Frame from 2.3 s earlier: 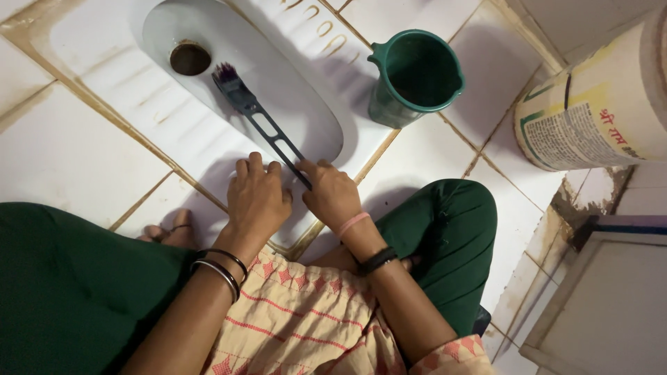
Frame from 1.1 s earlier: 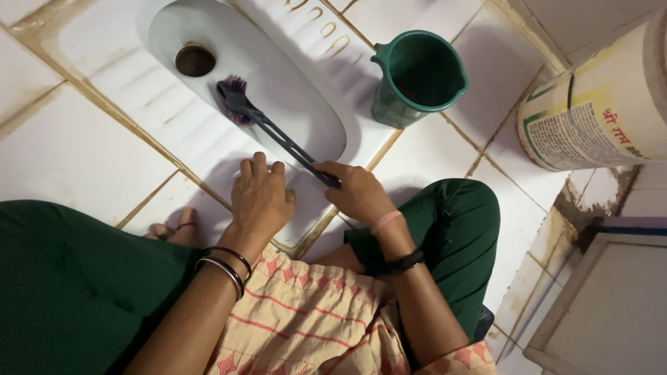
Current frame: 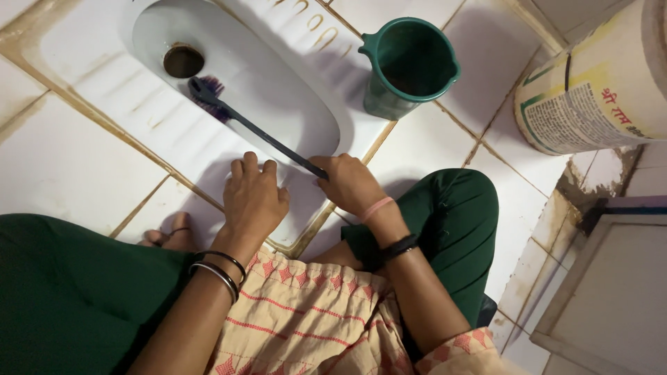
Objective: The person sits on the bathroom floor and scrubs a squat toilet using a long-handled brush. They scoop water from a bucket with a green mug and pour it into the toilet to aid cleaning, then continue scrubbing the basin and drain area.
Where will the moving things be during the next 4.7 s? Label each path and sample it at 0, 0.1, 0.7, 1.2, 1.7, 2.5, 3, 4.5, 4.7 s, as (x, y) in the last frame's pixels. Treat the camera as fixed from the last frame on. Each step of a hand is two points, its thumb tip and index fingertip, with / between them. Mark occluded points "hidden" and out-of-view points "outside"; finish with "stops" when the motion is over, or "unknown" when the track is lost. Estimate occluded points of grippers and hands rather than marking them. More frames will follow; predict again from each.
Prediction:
dark long-handled toilet brush: (253, 128) (248, 125) (255, 128) (264, 134) (256, 130) (265, 133) (256, 126) (259, 129) (275, 139)
right hand: (317, 181)/(308, 162) (311, 178)/(302, 160) (320, 178)/(310, 159) (337, 181)/(320, 161) (320, 178)/(309, 159) (336, 182)/(319, 161) (320, 176)/(307, 156) (330, 175)/(312, 156) (346, 187)/(332, 165)

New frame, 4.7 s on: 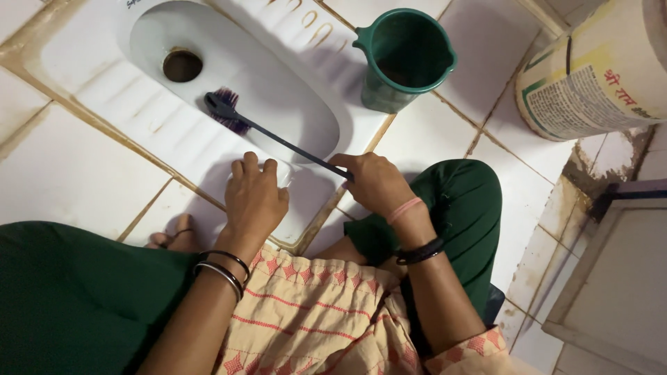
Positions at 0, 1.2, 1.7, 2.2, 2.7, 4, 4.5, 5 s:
dark long-handled toilet brush: (274, 136) (257, 128) (259, 130) (273, 136) (270, 135) (262, 132) (257, 128) (275, 139)
right hand: (347, 181)/(331, 159) (333, 173)/(315, 152) (335, 173)/(316, 154) (351, 179)/(333, 159) (349, 178)/(330, 157) (336, 177)/(318, 155) (331, 174)/(313, 155) (352, 183)/(334, 162)

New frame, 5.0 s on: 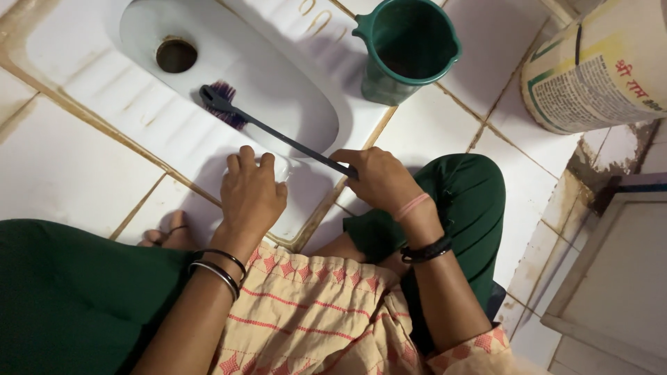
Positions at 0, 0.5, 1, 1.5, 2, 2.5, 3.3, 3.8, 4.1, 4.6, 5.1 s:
dark long-handled toilet brush: (272, 131) (267, 129) (252, 120) (262, 126) (266, 130) (255, 123) (264, 128) (258, 122) (269, 129) (270, 128) (256, 120)
right hand: (351, 177)/(333, 156) (344, 174)/(325, 152) (333, 164)/(310, 146) (345, 169)/(323, 150) (348, 172)/(327, 153) (334, 165)/(309, 146) (346, 171)/(323, 150) (338, 166)/(313, 146) (351, 174)/(328, 153) (351, 172)/(327, 152) (334, 168)/(310, 148)

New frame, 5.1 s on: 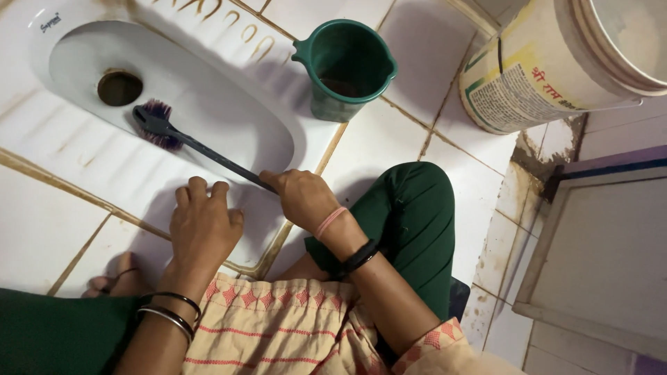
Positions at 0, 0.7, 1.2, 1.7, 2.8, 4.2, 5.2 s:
dark long-handled toilet brush: (205, 150) (204, 150) (206, 154) (223, 159) (211, 155) (210, 153) (223, 144)
right hand: (291, 190)/(265, 172) (290, 188)/(262, 169) (292, 192)/(267, 172) (309, 194)/(284, 179) (299, 194)/(271, 174) (277, 200)/(264, 176) (283, 189)/(283, 169)

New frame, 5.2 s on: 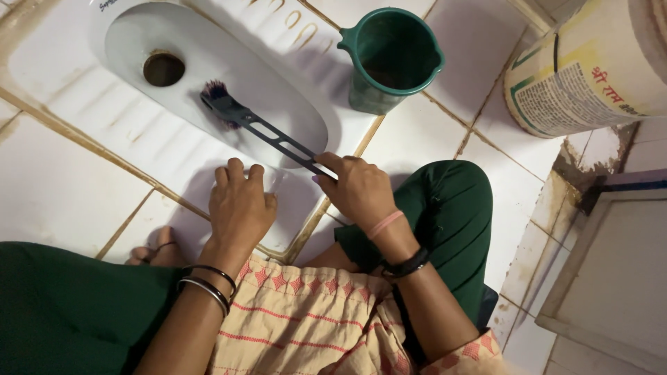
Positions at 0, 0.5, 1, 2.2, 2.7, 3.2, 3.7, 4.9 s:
dark long-handled toilet brush: (263, 129) (267, 133) (252, 123) (254, 137) (263, 138) (277, 146) (279, 151) (258, 136)
right hand: (317, 178)/(319, 158) (316, 178)/(320, 162) (301, 169)/(305, 157) (303, 187)/(302, 163) (325, 195)/(307, 161) (345, 201)/(326, 170) (347, 206)/(325, 175) (319, 194)/(303, 167)

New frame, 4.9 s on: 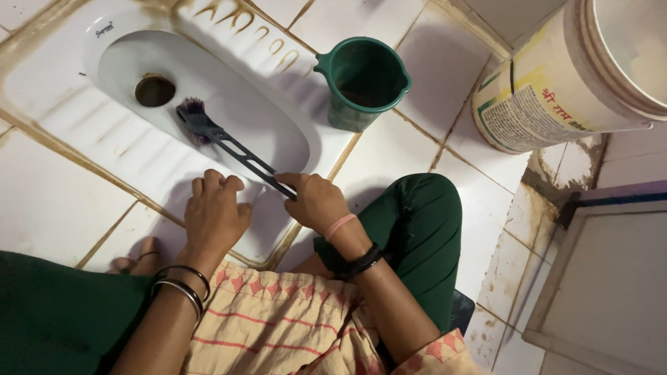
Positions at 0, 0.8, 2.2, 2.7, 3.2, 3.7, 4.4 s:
right hand: (293, 203)/(279, 178) (278, 207)/(273, 181) (280, 213)/(272, 184) (276, 206)/(268, 177) (287, 209)/(278, 181) (294, 214)/(285, 187) (295, 213)/(285, 185)

